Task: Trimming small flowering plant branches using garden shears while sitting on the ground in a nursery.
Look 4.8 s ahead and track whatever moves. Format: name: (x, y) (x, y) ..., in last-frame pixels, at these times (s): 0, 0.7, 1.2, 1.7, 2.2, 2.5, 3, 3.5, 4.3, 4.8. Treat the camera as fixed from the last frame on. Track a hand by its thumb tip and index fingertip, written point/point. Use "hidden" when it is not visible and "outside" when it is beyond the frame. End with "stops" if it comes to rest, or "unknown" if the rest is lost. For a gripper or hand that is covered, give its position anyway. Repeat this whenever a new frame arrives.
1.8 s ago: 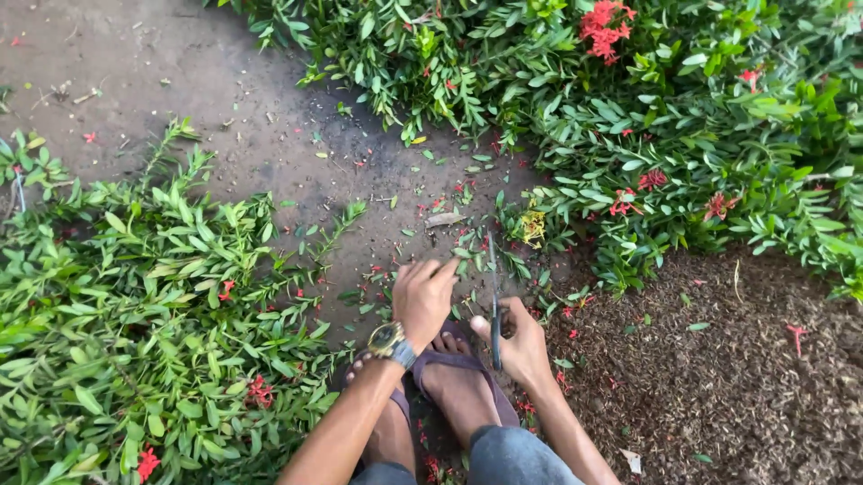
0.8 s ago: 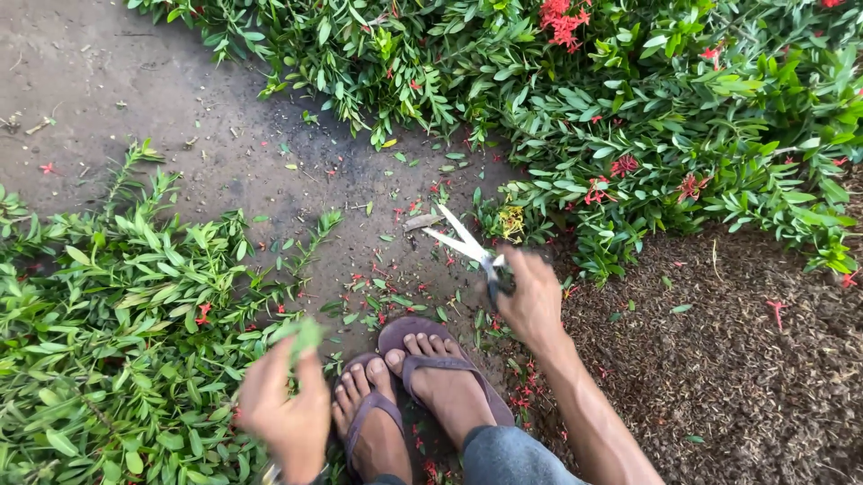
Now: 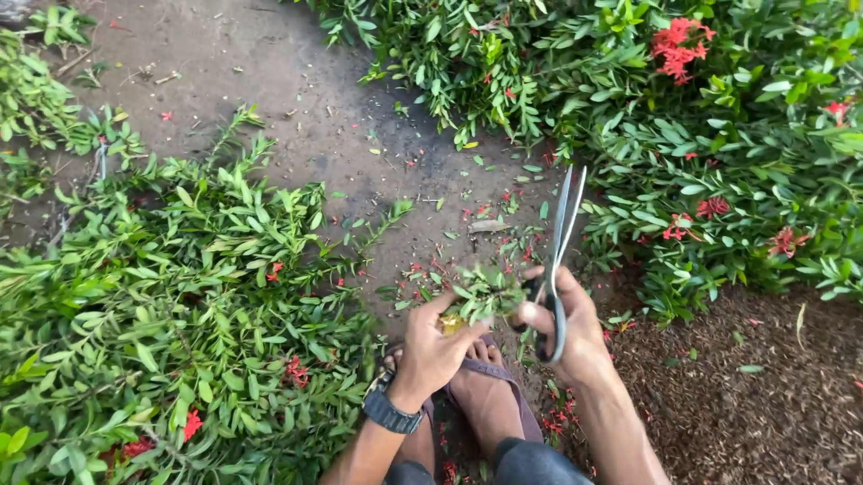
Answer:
black-handled steel scissors: (556, 267) (502, 314) (542, 294) outside (788, 205) outside (625, 263) (523, 280) (381, 336) (359, 331)
sprig with yellow flowers: (479, 299) (437, 303) (265, 305) (290, 307) stops
long branch with two red flower clusters: (748, 224) (748, 224) (748, 224) (748, 224) (741, 219) (824, 206) (630, 194) (377, 214) (260, 218) (240, 246)
left hand: (487, 325)/(479, 312) (446, 325)/(445, 329) (348, 345)/(351, 322) (352, 253)/(344, 232) (328, 283)/(319, 260) (382, 302)/(375, 279) (497, 356)/(502, 321) (404, 343)/(398, 367) (318, 336)/(326, 353) (296, 354)/(308, 350)
right hand: (526, 322)/(528, 278) (492, 364)/(514, 324) (521, 331)/(551, 307) (850, 224)/outside (826, 239)/(845, 203) outside (579, 313)/(595, 296) (495, 338)/(508, 280) (395, 395)/(402, 352) (373, 353)/(371, 342)

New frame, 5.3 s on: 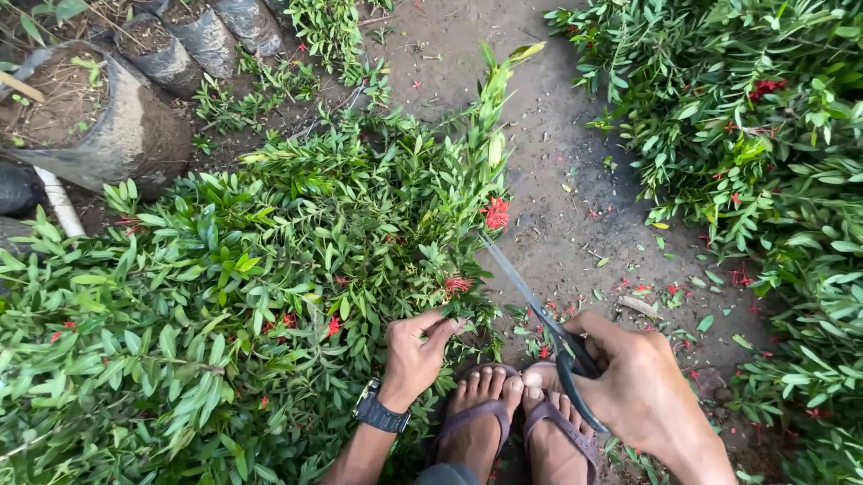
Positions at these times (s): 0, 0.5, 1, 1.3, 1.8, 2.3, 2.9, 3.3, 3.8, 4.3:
black-handled steel scissors: (550, 326) (542, 300) (548, 299) (567, 354) (555, 367) (587, 379) (623, 378) (676, 372) (709, 405) (784, 231)
long branch with two red flower clusters: (472, 216) (498, 255) (433, 272) (427, 288) (434, 319) (398, 324) hidden hidden hidden hidden
short leafy shoot tip: hidden hidden (567, 140) (567, 140) (567, 140) (567, 140) (489, 112) hidden hidden hidden
left hand: (456, 326)/(460, 318) (446, 334)/(455, 321) (466, 344)/(454, 332) (496, 327)/(481, 331) (527, 338)/(532, 345) (465, 326)/(480, 319) (484, 158)/(492, 133) (373, 227)/(373, 212) (483, 142)/(454, 117) (440, 276)/(445, 270)
right hand: (537, 381)/(566, 349) (515, 346)/(543, 313) (534, 341)/(555, 316) (549, 391)/(543, 354) (530, 401)/(537, 372) (559, 394)/(570, 379) (615, 408)/(613, 387) (652, 389)/(667, 363) (676, 435)/(697, 403) (723, 234)/(762, 236)

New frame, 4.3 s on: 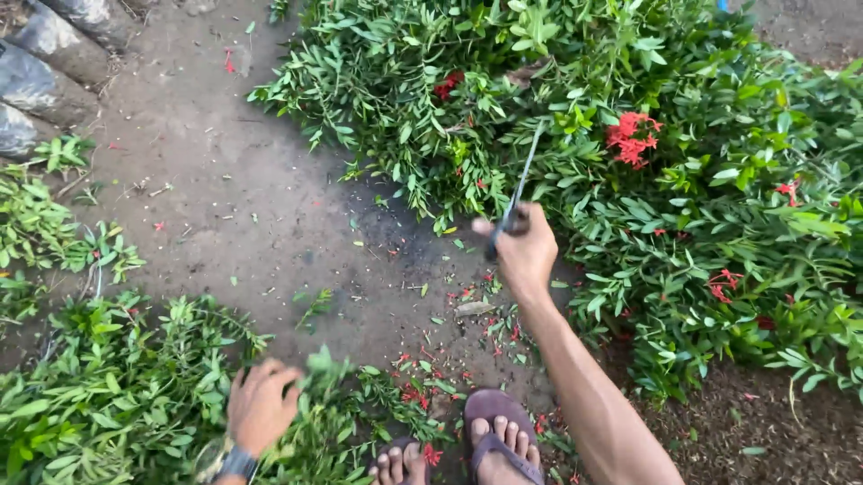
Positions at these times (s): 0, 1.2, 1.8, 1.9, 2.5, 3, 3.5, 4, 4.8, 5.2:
black-handled steel scissors: (514, 202) (632, 329) outside outside (681, 358) (606, 272) (540, 438) (529, 367) (657, 326) (527, 374)
sprig with broad bright green leaves: hidden (651, 290) (799, 254) outside (580, 299) (139, 450) hidden hidden hidden hidden
forked green leafy branch: hidden hidden hidden hidden hidden (653, 248) (563, 328) (525, 335) (554, 352) (377, 285)
left hand: (292, 391)/(296, 379) (333, 434)/(315, 410) (425, 413)/(408, 364) (448, 415)/(435, 367) (551, 386)/(548, 366) outside/(420, 450) (495, 394)/(495, 400) (467, 432)/(467, 446) (449, 471)/(460, 476) (381, 438)/(394, 435)
right hand: (476, 228)/(505, 211) (605, 330)/(628, 320) (798, 262)/(805, 265) (860, 257)/outside (585, 342)/(587, 355) (634, 266)/(636, 257) (545, 382)/(541, 367) (532, 396)/(534, 381) (679, 339)/(645, 327) (524, 423)/(526, 371)

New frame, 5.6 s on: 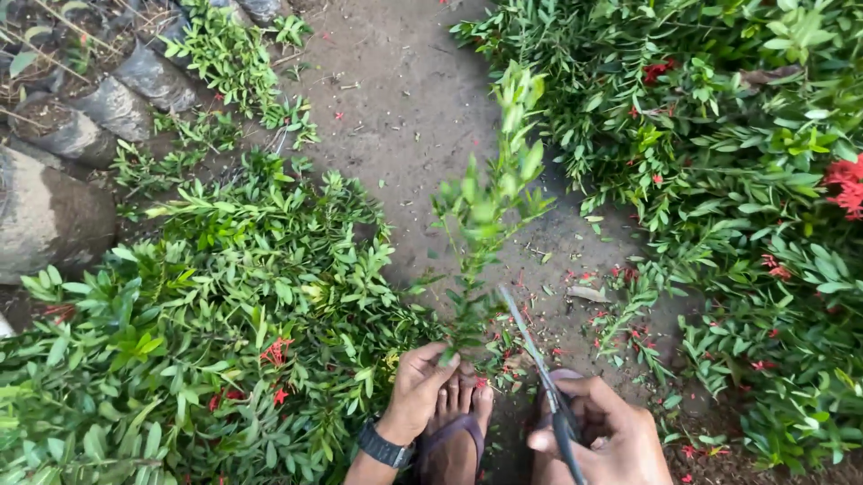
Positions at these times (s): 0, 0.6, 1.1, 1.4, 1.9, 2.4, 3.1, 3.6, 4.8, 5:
black-handled steel scissors: (543, 375) (510, 350) (460, 369) (572, 344) (547, 335) (557, 334) (534, 323) (523, 385) (482, 358) (510, 363)
forked green leafy branch: (485, 222) (460, 221) (452, 238) (440, 233) (457, 239) (482, 259) (356, 314) (410, 283) (435, 304) (423, 299)
left hand: (456, 361)/(465, 355) (445, 366)/(456, 361) (426, 381)/(437, 375) (416, 380)/(432, 377) (416, 396)/(423, 384) (419, 412)/(422, 425) (376, 420)/(387, 407) (401, 393)/(413, 387) (440, 385)/(445, 356) (451, 359)/(454, 339)
right hand: (539, 440)/(555, 389) (533, 394)/(532, 354) (500, 390)/(487, 361) (557, 400)/(564, 352) (549, 383)/(550, 346) (554, 380)/(557, 347) (534, 366)/(533, 343) (524, 434)/(528, 401) (479, 374)/(493, 361) (502, 401)/(508, 368)

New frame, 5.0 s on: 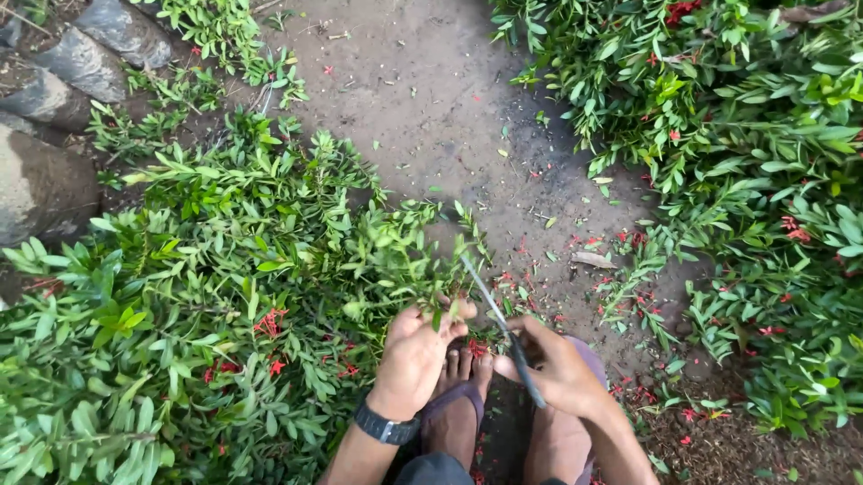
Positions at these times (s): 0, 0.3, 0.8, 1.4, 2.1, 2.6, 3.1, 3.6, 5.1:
black-handled steel scissors: (506, 330) (522, 354) (518, 353) (543, 357) (621, 353) (587, 381) (586, 377) (587, 361) (673, 309)
forked green leafy branch: (411, 267) (414, 287) (434, 296) (404, 301) hidden hidden hidden hidden hidden
slender narrow-leaved stem: (631, 280) (631, 280) (631, 280) (631, 280) (610, 293) (433, 275) (413, 259) (427, 222) hidden
left hand: (442, 328)/(445, 307) (458, 312)/(444, 323) (500, 325)/(502, 331) (428, 305)/(427, 300) (575, 359)/(582, 362) (538, 330)/(538, 312) (548, 326)/(550, 318) (524, 312)/(491, 337) (478, 354)/(455, 341)
right hand: (497, 368)/(504, 334) (508, 404)/(502, 353) (497, 402)/(509, 346) (524, 385)/(551, 340) (587, 382)/(607, 350) (548, 431)/(574, 367) (547, 407)/(585, 364) (591, 426)/(611, 372) (657, 362)/(679, 350)

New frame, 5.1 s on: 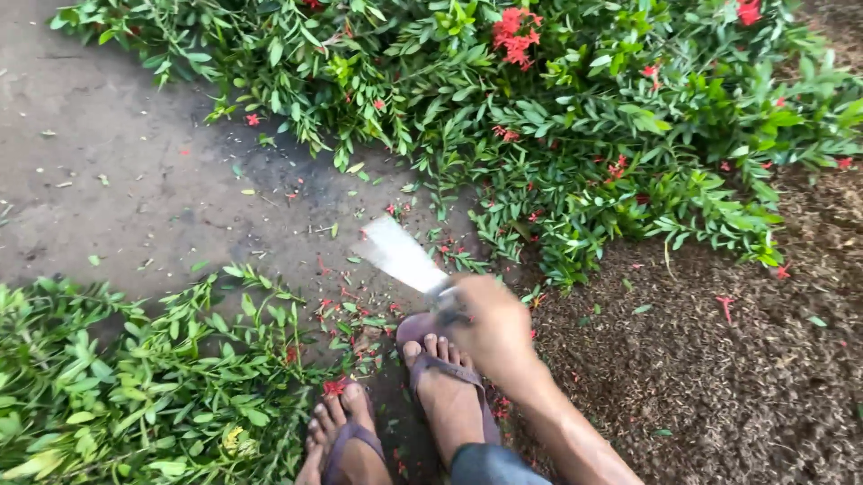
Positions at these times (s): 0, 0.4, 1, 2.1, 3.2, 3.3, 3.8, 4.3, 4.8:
black-handled steel scissors: (429, 280) (594, 232) (509, 251) (392, 367) (312, 405) (306, 409) (296, 414) (300, 404) (234, 416)
bushy green leafy sprig: (566, 249) (559, 252) (426, 280) (98, 426) (106, 391) (108, 386) (140, 370) (89, 409) (129, 399)
left hand: (359, 397)/(336, 399) (339, 452)/(337, 446) (347, 268)/(323, 249) (216, 384)/(194, 357) (228, 409)/(231, 422) (226, 411)/(227, 425) (226, 419)/(227, 427) (221, 418)/(226, 419) (238, 443)/(234, 440)
right hand: (445, 328)/(449, 311) (575, 264)/(591, 241) (489, 304)/(494, 266) (381, 426)/(384, 370) (329, 460)/(332, 413) (315, 466)/(317, 417) (288, 455)/(304, 421) (331, 459)/(328, 395) (293, 423)/(272, 384)

